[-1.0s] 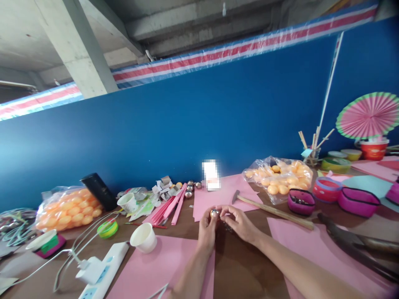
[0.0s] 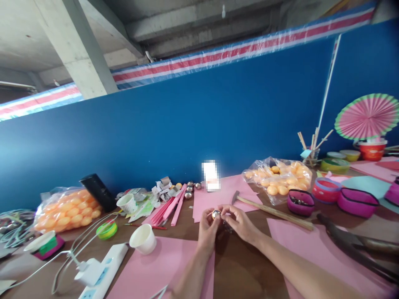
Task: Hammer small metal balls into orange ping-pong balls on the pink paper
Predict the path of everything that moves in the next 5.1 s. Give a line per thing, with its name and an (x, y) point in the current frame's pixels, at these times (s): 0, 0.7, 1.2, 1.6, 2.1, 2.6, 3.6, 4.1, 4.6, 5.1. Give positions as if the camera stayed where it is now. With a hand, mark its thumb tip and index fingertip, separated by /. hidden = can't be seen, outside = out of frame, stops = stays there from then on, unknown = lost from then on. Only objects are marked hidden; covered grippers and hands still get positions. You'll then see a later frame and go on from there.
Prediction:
left hand: (218, 215)/(216, 208) (214, 213)/(214, 208) (208, 211)/(213, 210) (208, 212)/(213, 213) (210, 213)/(215, 214) (215, 214)/(215, 208) stops

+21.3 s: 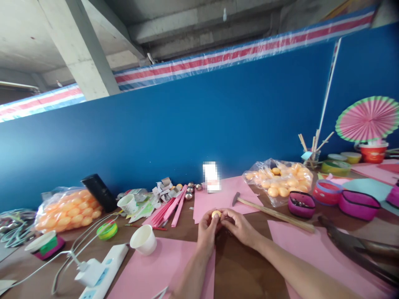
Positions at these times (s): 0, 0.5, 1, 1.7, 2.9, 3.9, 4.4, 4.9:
right hand: (223, 220)/(223, 222) (223, 220)/(223, 221) (224, 219)/(223, 221) (224, 219)/(224, 221) (224, 219)/(224, 221) (226, 213)/(226, 216) (227, 213)/(225, 214) (228, 210)/(225, 210)

